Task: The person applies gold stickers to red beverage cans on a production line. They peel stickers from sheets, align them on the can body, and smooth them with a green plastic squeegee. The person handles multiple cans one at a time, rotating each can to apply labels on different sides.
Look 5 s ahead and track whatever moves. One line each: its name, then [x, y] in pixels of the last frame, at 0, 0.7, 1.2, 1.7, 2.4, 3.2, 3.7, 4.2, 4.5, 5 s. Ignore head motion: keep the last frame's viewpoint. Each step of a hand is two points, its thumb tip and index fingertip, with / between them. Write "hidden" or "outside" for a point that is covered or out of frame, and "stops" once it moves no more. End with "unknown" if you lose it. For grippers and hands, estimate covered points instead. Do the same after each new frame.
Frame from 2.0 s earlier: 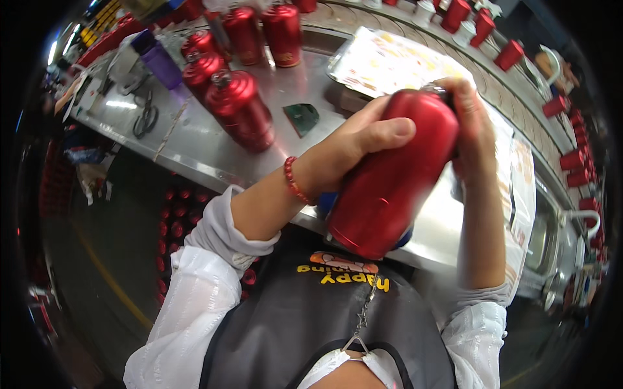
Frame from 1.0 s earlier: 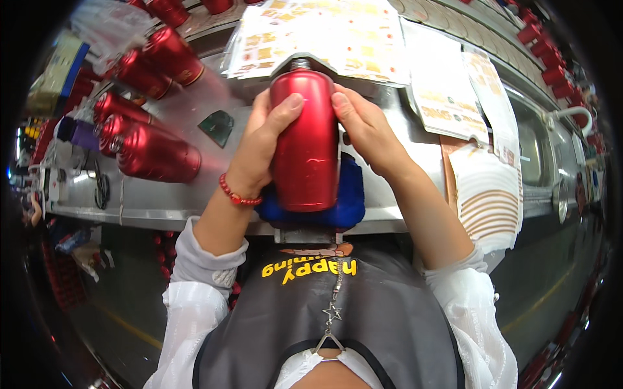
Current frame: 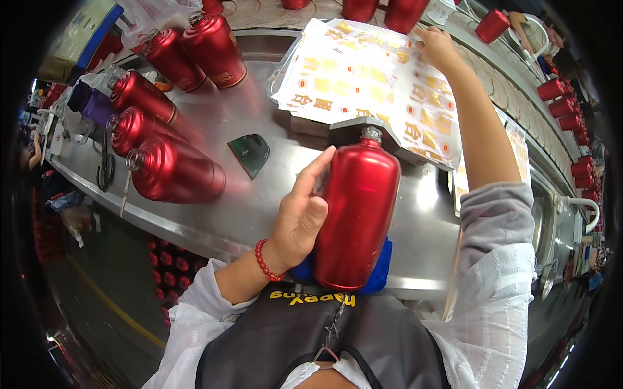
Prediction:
gold character sticker: hidden [404, 52] [406, 47] [363, 53] [411, 86] [439, 169] [424, 273] [399, 274] [360, 208] [362, 206]
left hand: [320, 205]/[326, 150] [334, 200]/[331, 147] [335, 200]/[333, 150] [368, 74]/[361, 37] [370, 176]/[360, 128] [353, 270]/[328, 203] [341, 268]/[316, 196] [331, 283]/[315, 180] [322, 243]/[326, 161] [348, 216]/[335, 155]
right hand: [416, 42]/[414, 35] [406, 41]/[410, 39] [406, 27]/[410, 25] [394, 47]/[402, 41] [436, 59]/[435, 59] [470, 166]/[480, 160] [450, 280]/[473, 271] [430, 267]/[442, 249] [376, 170]/[389, 166] [374, 164]/[387, 160]

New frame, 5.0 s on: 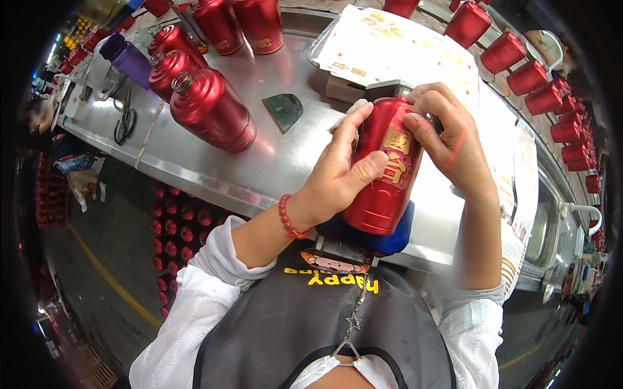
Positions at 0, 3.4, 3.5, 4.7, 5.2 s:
green plastic squeegee: [435, 123] hidden hidden [381, 202] [426, 178]
left hand: [384, 159]/[370, 113] [394, 98]/[403, 91] [396, 100]/[402, 94] [361, 186]/[368, 135] [370, 234]/[390, 174]
right hand: [408, 117]/[419, 115] [394, 176]/[427, 123] [394, 176]/[427, 123] [393, 197]/[396, 185] [427, 162]/[428, 162]

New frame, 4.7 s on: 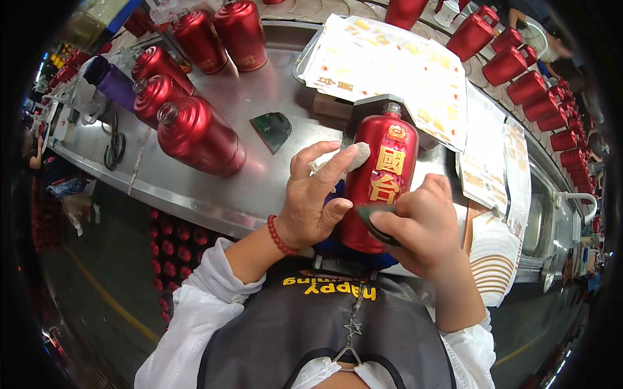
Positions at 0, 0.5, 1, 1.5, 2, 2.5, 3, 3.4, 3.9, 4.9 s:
gold character sticker: [388, 170] [391, 166] [396, 151] [390, 165] [388, 167] [384, 176] [383, 165] [378, 168] [386, 158] [387, 167]
green plastic squeegee: [378, 221] [421, 190] [393, 189] [378, 202] [418, 186] [410, 187] hidden hidden hidden hidden
gold patterned strip sticker: hidden hidden hidden hidden hidden hidden [498, 185] [498, 185] [507, 176] [506, 245]
left hand: [358, 208]/[362, 153] [369, 252]/[386, 191] [366, 236]/[354, 163] [363, 238]/[348, 163] [366, 254]/[362, 167] [394, 187]/[413, 149] [362, 257]/[382, 215] [359, 259]/[380, 211] [381, 225]/[400, 188] [370, 258]/[383, 172]
right hand: [390, 214]/[392, 204] [421, 175]/[422, 173] [395, 178]/[398, 162] [396, 206]/[396, 196] [420, 168]/[418, 165] [417, 173]/[415, 169] [504, 185]/[506, 187] [498, 177]/[503, 180] [508, 163]/[510, 163] [493, 206]/[504, 209]

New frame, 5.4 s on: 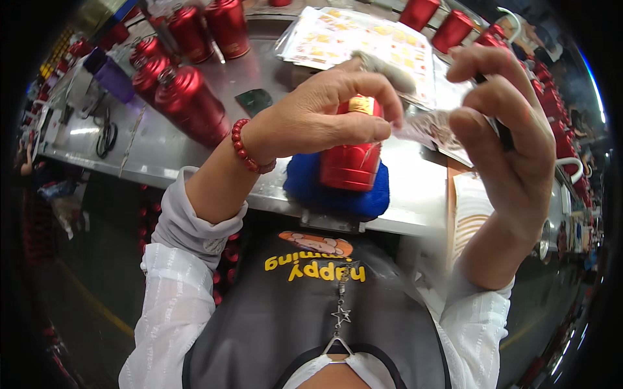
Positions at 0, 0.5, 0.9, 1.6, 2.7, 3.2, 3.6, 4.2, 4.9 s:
green plastic squeegee: [504, 134] [439, 161] [459, 160] hidden hidden hidden hidden hidden hidden
gold patterned strip sticker: [430, 129] [380, 162] [387, 171] [464, 108] hidden [480, 123] hidden hidden hidden
left hand: [380, 134]/[390, 111] [361, 185]/[364, 135] [355, 180]/[360, 160] [308, 153]/[304, 135] [311, 155]/[305, 135] [316, 135]/[316, 117] [309, 146]/[310, 131] [302, 150]/[301, 132] [294, 157]/[292, 144]
right hand: [446, 122]/[464, 119] [402, 152]/[418, 156] [422, 145]/[433, 152] [484, 99]/[484, 105] [483, 143]/[488, 150] [494, 112]/[500, 115] [485, 144]/[485, 146] [448, 151]/[452, 145] [475, 101]/[473, 98]

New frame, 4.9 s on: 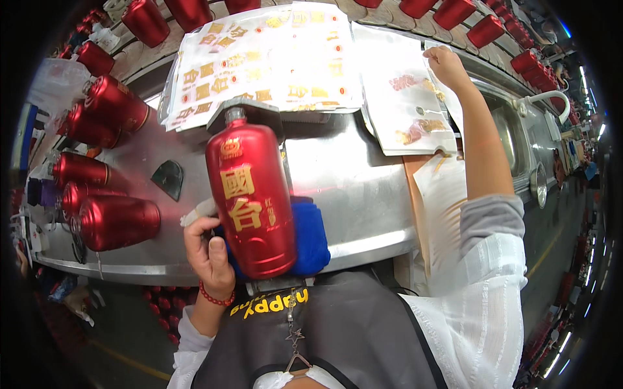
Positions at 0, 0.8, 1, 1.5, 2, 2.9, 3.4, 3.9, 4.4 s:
translucent white backing sheet: [402, 89] [402, 89] [402, 89] [390, 91] [389, 92] [421, 138] [453, 83] [520, 250] hidden
left hand: [215, 242]/[213, 220] [215, 248]/[212, 230] [215, 247]/[212, 229] [218, 249]/[212, 231] [217, 249]/[212, 231] [215, 236]/[213, 217] [212, 229]/[213, 211] [194, 221]/[197, 203] [201, 231]/[205, 212]
right hand: [429, 61]/[424, 57] [420, 54]/[421, 55] [423, 51]/[422, 44] [370, 35]/[358, 24] [372, 33]/[370, 29] [431, 109]/[419, 91] [488, 88]/[481, 82] [507, 262]/[501, 259] [507, 145]/[502, 136]

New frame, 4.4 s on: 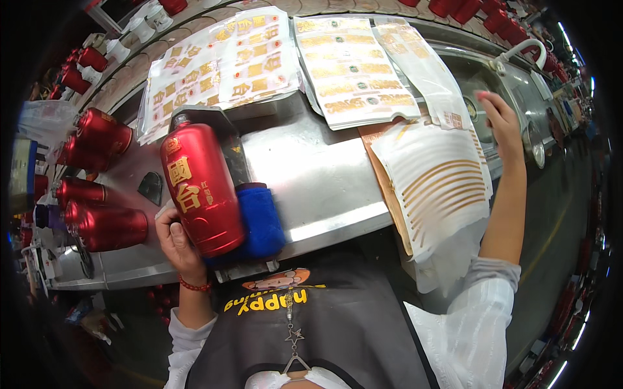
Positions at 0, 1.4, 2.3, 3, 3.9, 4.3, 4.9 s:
gold strip sticker with green emblem: [333, 24] [322, 4] [230, 202] [406, 41] [239, 199] [243, 196] [211, 201]
left hand: [173, 224]/[179, 209] [180, 223]/[184, 207] [182, 213]/[187, 170] [157, 182]/[162, 151] [191, 226]/[193, 228] [194, 223]/[194, 227] [175, 216]/[177, 221]
right hand: [485, 103]/[478, 96] outside [206, 213]/[251, 174] [398, 26]/[407, 29] [268, 190]/[282, 190] [269, 192]/[278, 195] [418, 128]/[417, 99]

